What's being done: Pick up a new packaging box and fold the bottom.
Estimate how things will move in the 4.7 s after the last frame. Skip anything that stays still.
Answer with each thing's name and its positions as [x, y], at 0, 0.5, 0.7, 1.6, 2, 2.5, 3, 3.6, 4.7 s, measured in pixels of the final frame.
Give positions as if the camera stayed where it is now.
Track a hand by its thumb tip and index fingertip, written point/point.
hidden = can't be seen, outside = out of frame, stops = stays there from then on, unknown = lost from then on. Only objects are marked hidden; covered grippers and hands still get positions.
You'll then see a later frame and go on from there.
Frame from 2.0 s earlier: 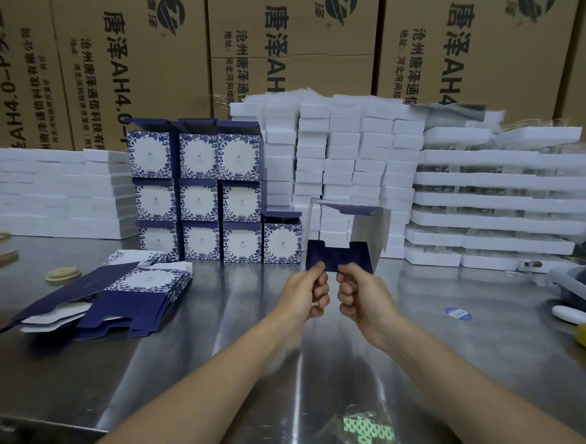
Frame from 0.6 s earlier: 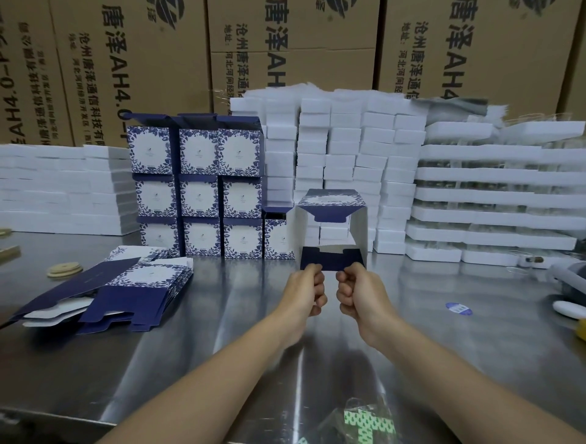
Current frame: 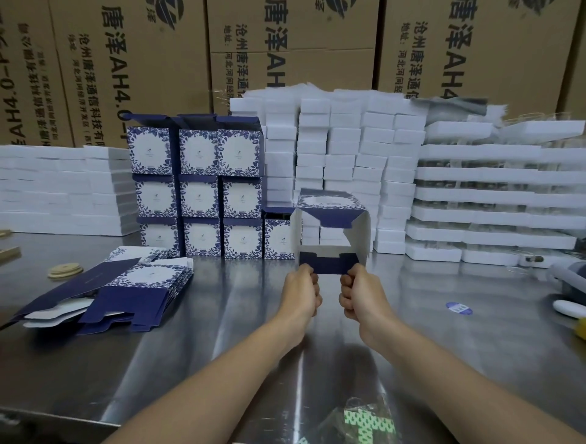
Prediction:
navy floral packaging box: [330, 232] [322, 232] [331, 229] [309, 233] [338, 249] [346, 232] [351, 224] [340, 225] [325, 230]
left hand: [308, 274]/[307, 281] [297, 271]/[299, 280] [312, 266]/[307, 282] [296, 264]/[292, 287] [314, 276]/[304, 295] [340, 280]/[335, 299] [329, 270]/[325, 282] [318, 273]/[314, 283] [312, 270]/[308, 281]
right hand: [349, 278]/[350, 284] [350, 275]/[344, 282] [349, 274]/[344, 281] [362, 251]/[362, 257] [357, 246]/[370, 266] [362, 257]/[348, 267] [339, 269]/[344, 282] [345, 269]/[343, 280] [339, 266]/[337, 282]

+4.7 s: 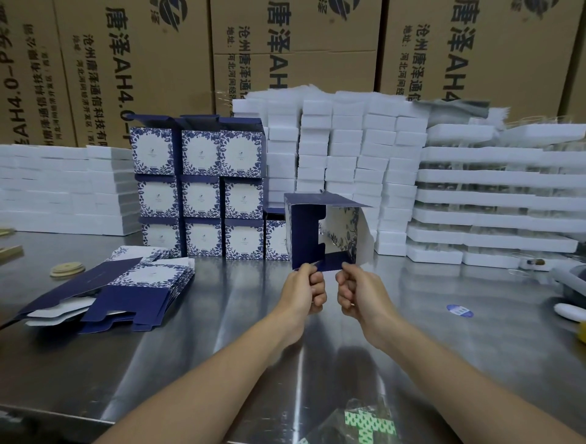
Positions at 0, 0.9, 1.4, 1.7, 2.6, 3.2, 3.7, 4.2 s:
navy floral packaging box: [326, 232] [339, 242] [327, 277] [331, 278] [302, 238] [318, 235] [321, 229] [328, 225]
left hand: [313, 271]/[309, 282] [297, 279]/[298, 265] [300, 248]/[306, 239] [308, 254]/[310, 241] [298, 259]/[292, 264] [319, 258]/[321, 276] [318, 261]/[313, 279] [317, 259]/[309, 279]
right hand: [340, 268]/[338, 284] [367, 268]/[366, 280] [357, 273]/[370, 291] [357, 254]/[378, 286] [331, 273]/[331, 295] [344, 268]/[339, 281] stops

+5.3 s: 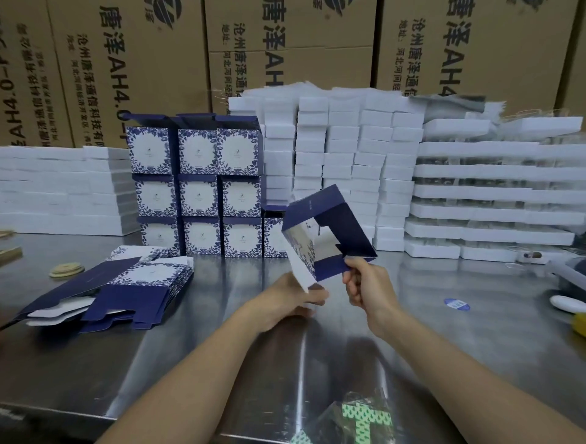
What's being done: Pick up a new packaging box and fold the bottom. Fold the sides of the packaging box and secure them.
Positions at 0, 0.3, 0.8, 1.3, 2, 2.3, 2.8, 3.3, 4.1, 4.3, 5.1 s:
navy floral packaging box: [326, 234] [325, 264] [326, 279] [317, 241] [335, 259] [325, 245] [311, 251] [325, 237] [336, 233] [335, 230] [329, 232]
left hand: [329, 293]/[324, 285] [273, 252]/[278, 236] [305, 257]/[301, 258] [287, 254]/[294, 232] [317, 296]/[313, 230] [331, 270]/[296, 222] [314, 260]/[283, 229] [321, 251]/[286, 219] [324, 264]/[318, 283] [325, 268]/[319, 286] [313, 266]/[310, 278]
right hand: [345, 262]/[346, 283] [355, 267]/[368, 289] [345, 261]/[369, 293] [357, 258]/[344, 254] [338, 291]/[343, 237] [328, 267]/[363, 218] [331, 260]/[344, 275] [334, 259]/[325, 277] [329, 272]/[325, 282] [332, 273]/[329, 284] [345, 276]/[348, 281]

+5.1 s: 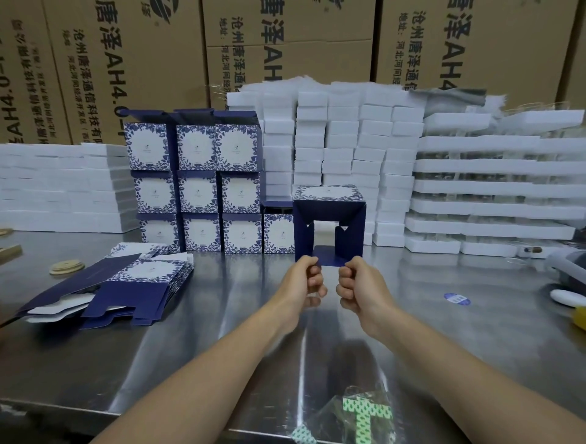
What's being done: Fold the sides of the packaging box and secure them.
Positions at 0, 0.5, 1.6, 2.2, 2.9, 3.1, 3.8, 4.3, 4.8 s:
navy floral packaging box: [329, 227] [331, 230] [328, 272] [327, 277] [325, 270] [324, 270] [320, 252] [327, 250] [353, 259]
left hand: [313, 262]/[311, 273] [307, 268]/[305, 274] [300, 274]/[298, 257] [315, 259]/[301, 260] [316, 276]/[307, 259] [314, 275]/[305, 259] [275, 237]/[288, 230] [285, 240]/[292, 239] [299, 241]/[304, 254]
right hand: [345, 271]/[348, 276] [345, 266]/[346, 273] [345, 276]/[351, 290] [339, 264]/[353, 289] [334, 281]/[346, 279] [333, 281]/[347, 280] [360, 270]/[344, 252] [357, 240]/[359, 234] [352, 259]/[349, 259]

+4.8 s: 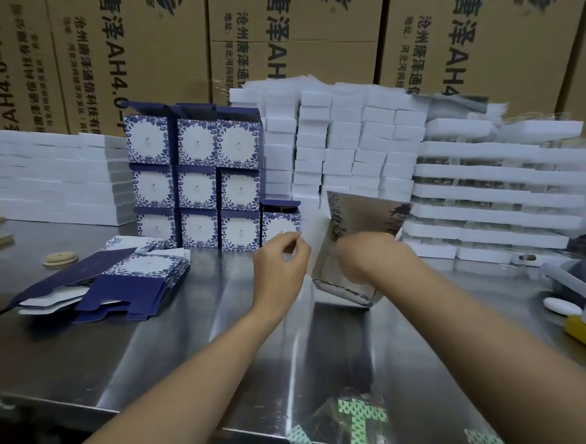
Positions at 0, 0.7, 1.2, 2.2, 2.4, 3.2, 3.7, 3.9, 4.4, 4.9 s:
navy floral packaging box: [353, 261] [351, 254] [323, 244] [283, 235] [302, 231] [299, 225] [301, 222] [300, 226] [312, 247] [308, 247]
left hand: [299, 241]/[304, 254] [303, 240]/[317, 241] [304, 231]/[289, 217] [274, 252]/[273, 257] [288, 244]/[292, 257] [289, 256]/[315, 266] [289, 247]/[317, 261] [280, 253]/[309, 255] [290, 256]/[299, 264] [300, 238]/[305, 250]
right hand: [352, 261]/[348, 261] [313, 215]/[313, 221] [309, 240]/[299, 219] [289, 266]/[289, 295] [300, 259]/[290, 276] [313, 257]/[308, 275] [323, 261]/[315, 273] [320, 258]/[311, 270] [342, 223]/[339, 209] [322, 244]/[340, 241]

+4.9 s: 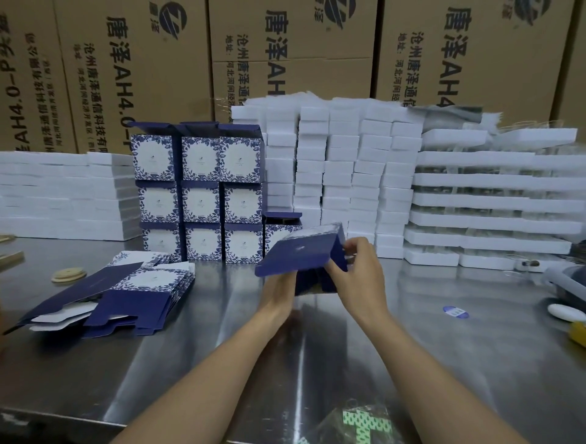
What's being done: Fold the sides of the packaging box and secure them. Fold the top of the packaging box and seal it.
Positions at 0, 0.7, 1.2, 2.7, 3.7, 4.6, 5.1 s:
navy floral packaging box: [309, 258] [328, 249] [330, 243] [313, 284] stops
left hand: [301, 250]/[307, 261] [306, 269]/[326, 285] [308, 270]/[316, 292] [290, 250]/[286, 244] [308, 263]/[308, 256] [297, 278]/[305, 246] [307, 265]/[310, 260]
right hand: [323, 255]/[340, 251] [333, 267]/[315, 285] [312, 278]/[316, 289] [344, 250]/[355, 243] [333, 264]/[330, 262] [351, 287]/[331, 251] [333, 267]/[329, 264]

